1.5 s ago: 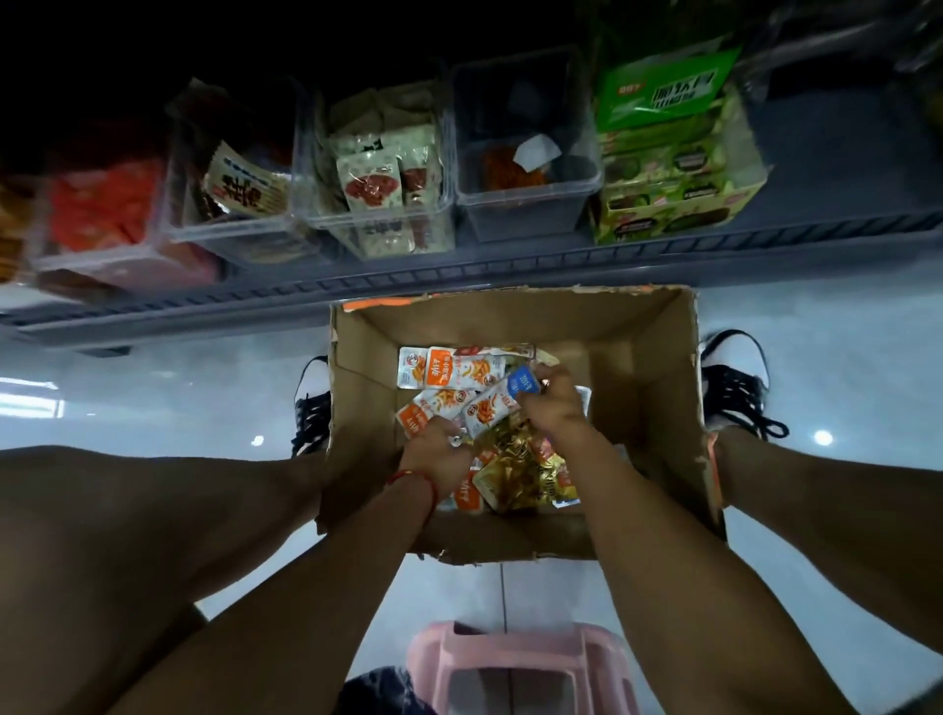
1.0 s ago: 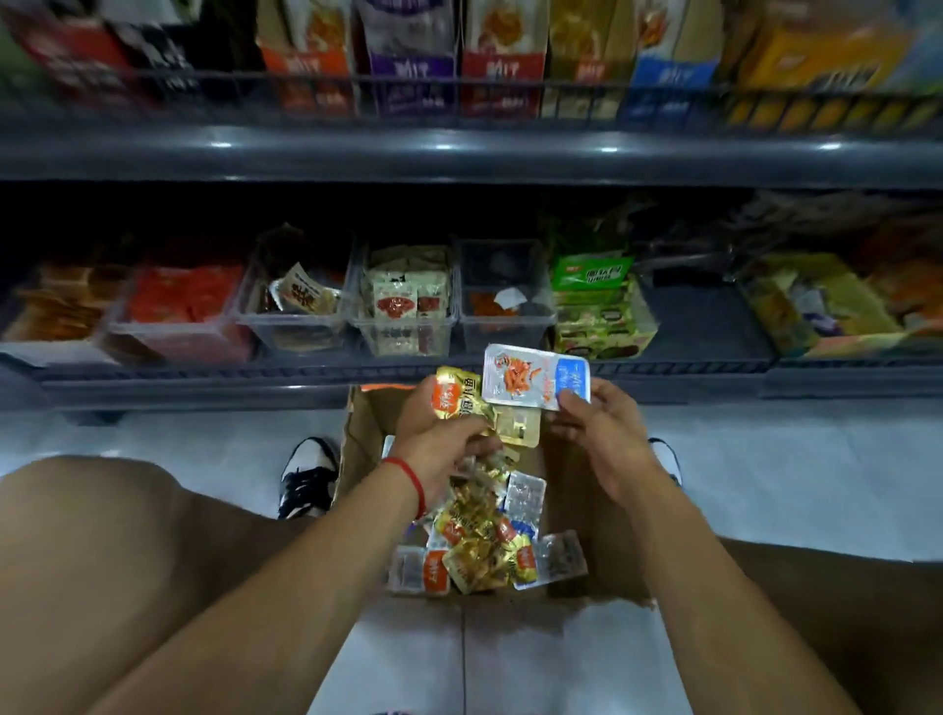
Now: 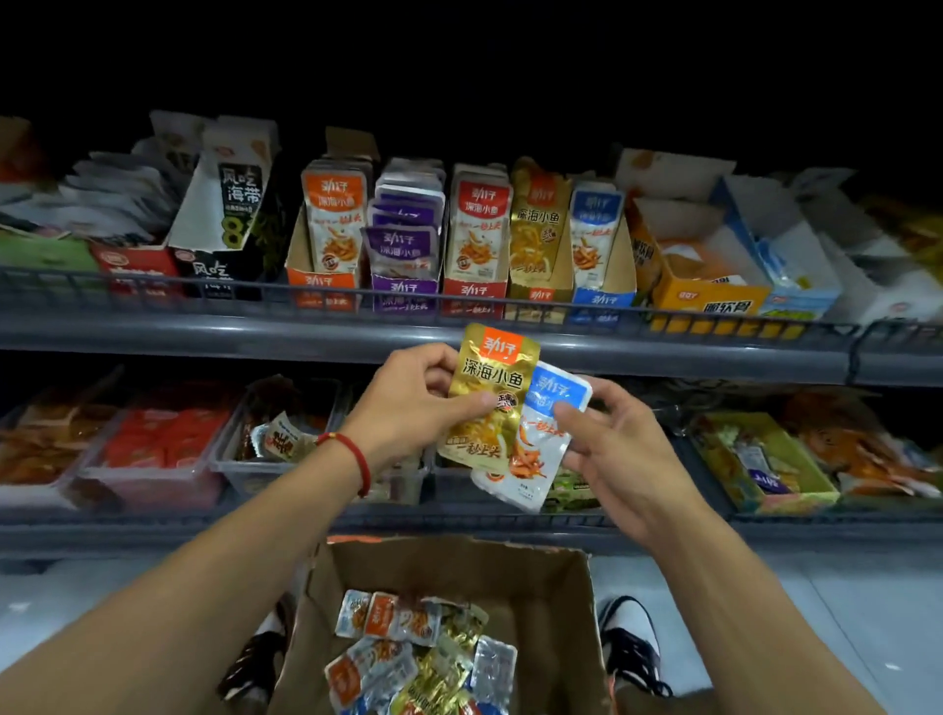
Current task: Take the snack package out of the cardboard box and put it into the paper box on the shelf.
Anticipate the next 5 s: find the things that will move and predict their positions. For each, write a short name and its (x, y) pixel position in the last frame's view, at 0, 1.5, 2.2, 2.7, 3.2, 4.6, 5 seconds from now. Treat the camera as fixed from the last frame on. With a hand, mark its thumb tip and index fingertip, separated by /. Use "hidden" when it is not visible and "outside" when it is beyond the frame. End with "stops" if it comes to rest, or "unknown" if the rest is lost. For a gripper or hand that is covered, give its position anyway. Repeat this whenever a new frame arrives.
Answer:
blue and white snack packet: (539, 438) (597, 240) (587, 244) stops
gold snack packet: (489, 395) (487, 352) (531, 306) (549, 226) (545, 228) hidden hidden
bunch of gold snack packets: hidden hidden hidden hidden hidden (482, 647) (454, 618)
left hand: (498, 405)/(479, 386) (480, 348)/(474, 332) (490, 343)/(484, 317) (436, 360)/(438, 328) (423, 360)/(427, 329) (358, 690)/(365, 668) (431, 641)/(423, 628)
right hand: (556, 406)/(556, 390) (619, 201)/(620, 178) (530, 270)/(523, 256) (541, 201)/(541, 187) (541, 193)/(544, 169) (468, 704)/(461, 655) (451, 626)/(457, 613)

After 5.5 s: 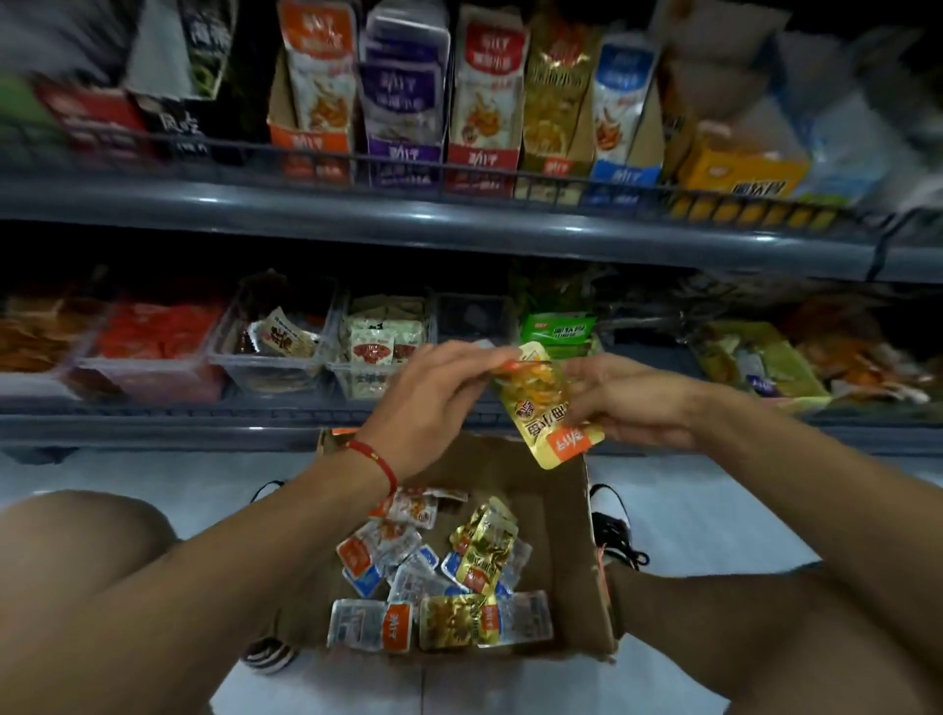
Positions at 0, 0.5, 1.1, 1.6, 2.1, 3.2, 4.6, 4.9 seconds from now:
bunch of gold snack packets: (542, 405) (520, 369) (516, 301) (511, 294) (606, 55) (561, 102) hidden hidden
left hand: (481, 380)/(514, 346) (466, 341)/(467, 283) (494, 310)/(477, 284) (485, 307)/(468, 275) (413, 250)/(401, 228) (407, 237)/(399, 213) (378, 531)/(381, 525) (374, 562)/(370, 554)
right hand: (561, 423)/(528, 393) (550, 392)/(506, 337) (555, 298)/(549, 279) (546, 288)/(540, 272) (630, 45)/outside (563, 77)/(568, 7) (477, 552)/(471, 536) (495, 567)/(460, 512)

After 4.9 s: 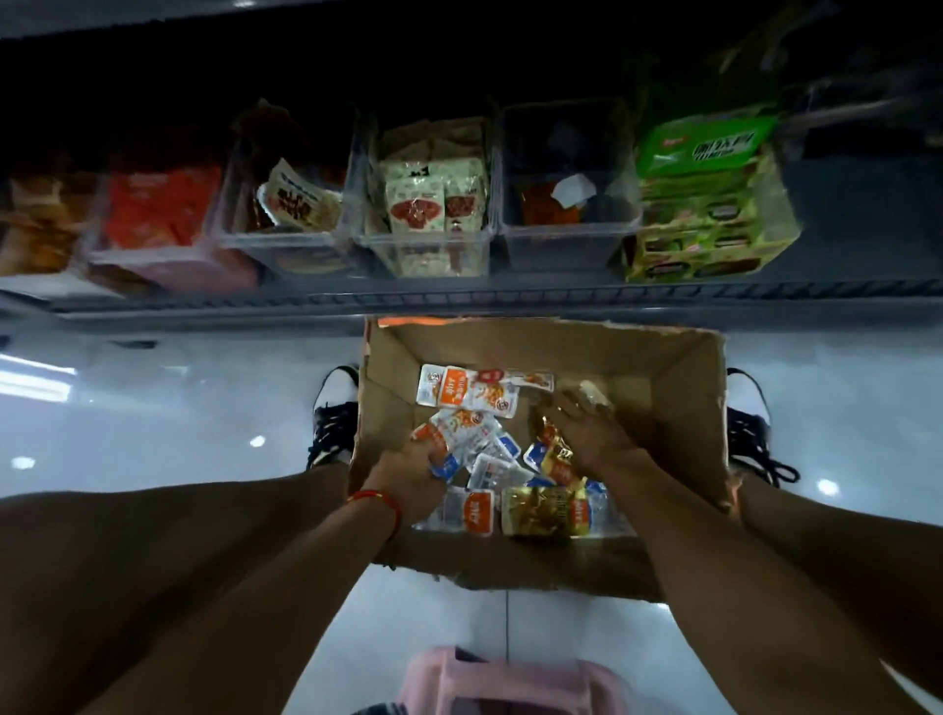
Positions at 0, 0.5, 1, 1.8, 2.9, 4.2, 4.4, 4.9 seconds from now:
bunch of gold snack packets: (567, 435) (606, 438) (547, 425) (542, 320) (621, 207) outside outside outside
left hand: (442, 471)/(439, 459) (480, 459)/(484, 439) (531, 450)/(520, 427) (517, 386)/(538, 312) (523, 260)/(511, 167) outside outside outside
right hand: (584, 466)/(544, 404) (597, 459)/(599, 411) (548, 410)/(544, 401) (545, 332)/(604, 307) (696, 202)/(688, 153) unknown

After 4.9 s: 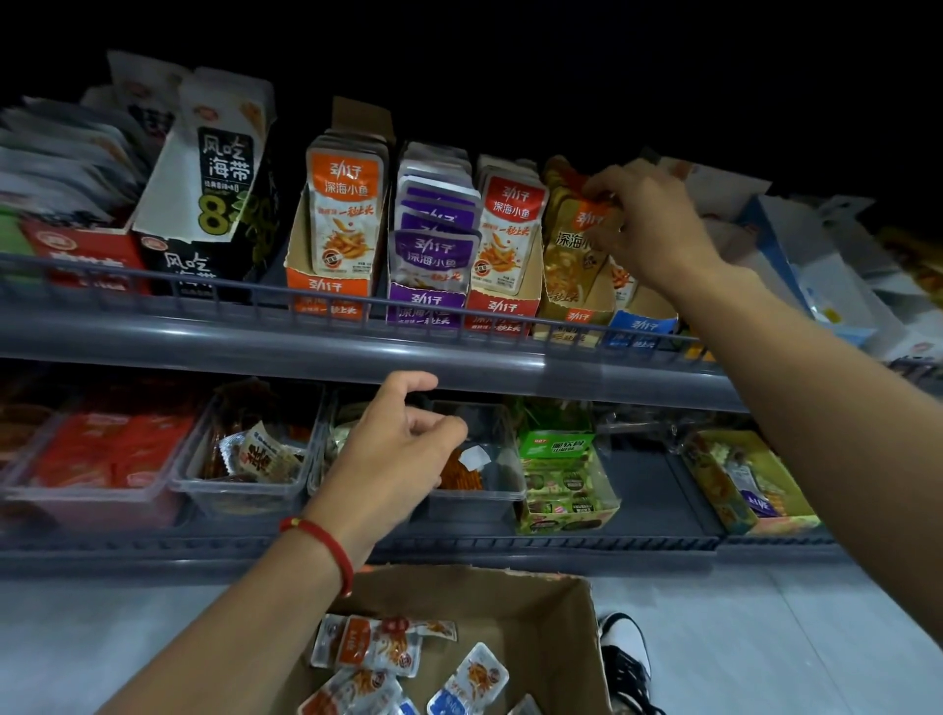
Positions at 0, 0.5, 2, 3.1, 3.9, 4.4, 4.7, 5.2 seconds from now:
bunch of blue and white snack packets: (473, 684) (473, 684) (475, 703) (458, 647) (550, 564) (606, 468) (725, 254) (661, 229)
left hand: (463, 417)/(440, 371) (465, 449)/(469, 424) outside (484, 658)/(507, 655) (550, 669)/(563, 588) (589, 530)/(606, 466) (527, 429)/(524, 403) (493, 400)/(483, 378)
right hand: (595, 229)/(594, 184) (611, 279)/(588, 257) outside/(502, 674) (493, 648)/(470, 622) (585, 578)/(580, 546) (643, 477)/(634, 431) (744, 260)/(754, 228) (686, 224)/(687, 177)

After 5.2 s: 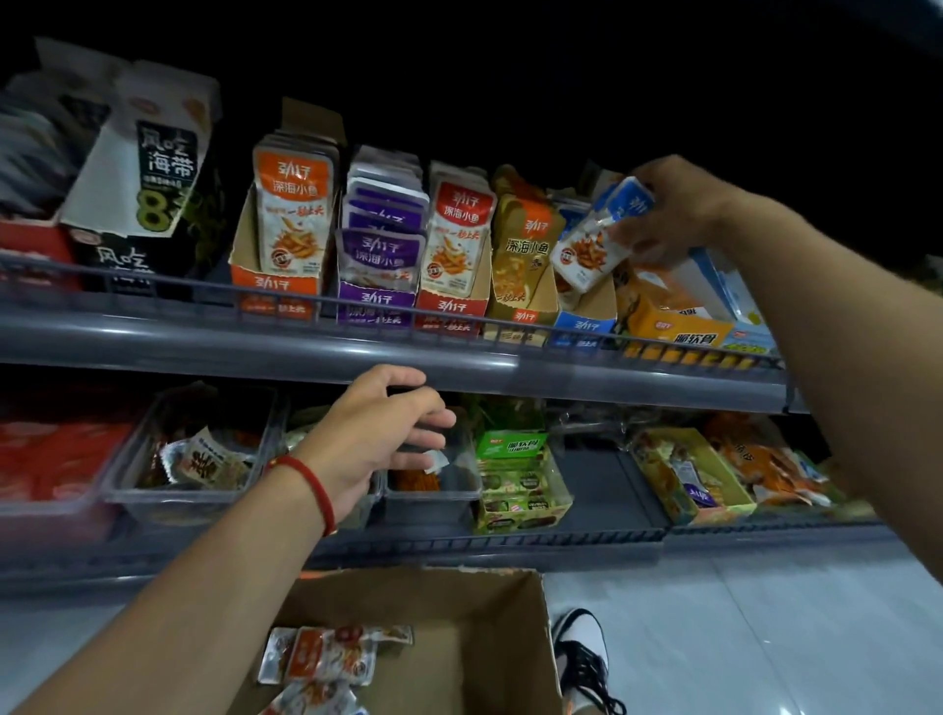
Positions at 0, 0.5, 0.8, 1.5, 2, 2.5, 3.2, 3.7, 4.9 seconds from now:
bunch of blue and white snack packets: (601, 236) (584, 265) (581, 261) (580, 266) stops
gold snack packet: outside outside outside outside outside outside outside (397, 681) (494, 422)
blue and white snack packet: outside outside outside outside outside outside outside (442, 678) (657, 352)
left hand: (441, 395)/(433, 374) (459, 399)/(456, 376) (457, 404)/(454, 381) (454, 445)/(452, 421) (365, 687)/(366, 685) outside outside/(358, 714) outside (474, 469)/(487, 422)
right hand: (622, 230)/(622, 188) (589, 264)/(586, 214) (592, 258)/(588, 208) (604, 267)/(603, 230) (445, 689)/(433, 664) outside outside (437, 654)/(451, 639) (699, 346)/(720, 332)

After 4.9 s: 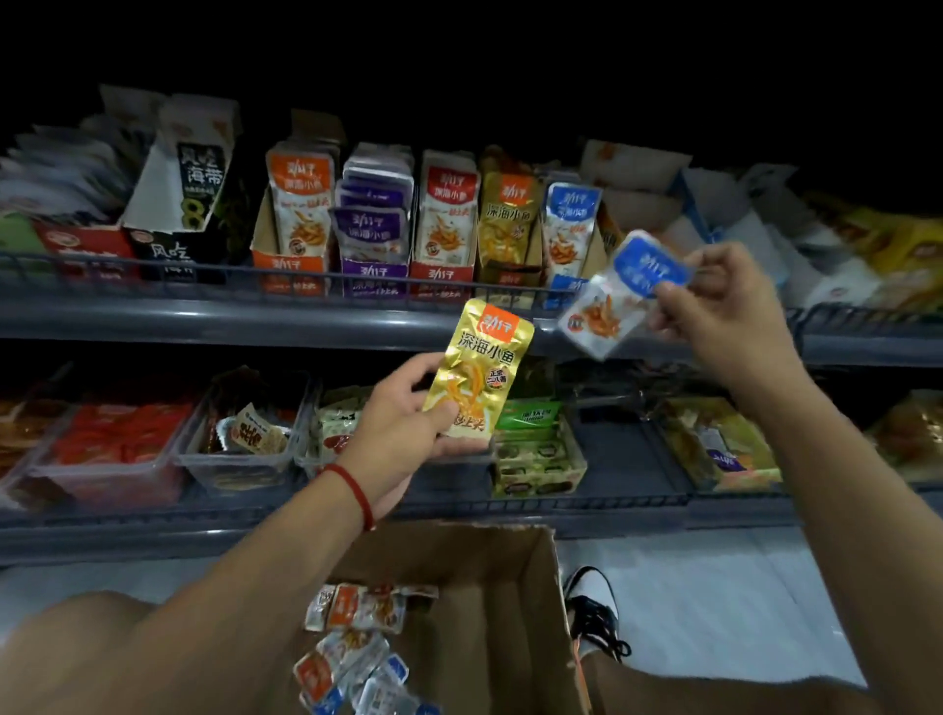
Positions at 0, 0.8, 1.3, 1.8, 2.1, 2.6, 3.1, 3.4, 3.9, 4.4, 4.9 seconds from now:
gold snack packet: (479, 370) (452, 350) (464, 350) (554, 160) (513, 213) (511, 218) (509, 222) (517, 256) (517, 256) hidden hidden
blue and white snack packet: (623, 295) (572, 233) (545, 231) (545, 231) (545, 231) (545, 231) (545, 231) (545, 231) (545, 231) hidden hidden
left hand: (460, 409)/(467, 366) (434, 381)/(445, 337) (448, 386)/(455, 343) (435, 394)/(422, 344) (422, 398)/(405, 346) (424, 401)/(410, 352) (419, 403)/(405, 354) (416, 411)/(404, 365) (405, 495)/(411, 472) (335, 694)/(344, 678) (319, 678)/(319, 668)
right hand: (663, 286)/(683, 272) (600, 211)/(609, 184) (505, 305)/(501, 295) (593, 151)/(597, 124) (543, 187)/(541, 168) (548, 183)/(540, 173) (535, 195)/(534, 166) (540, 207)/(536, 181) (489, 441)/(476, 439) (427, 690)/(425, 667) (366, 633)/(375, 590)

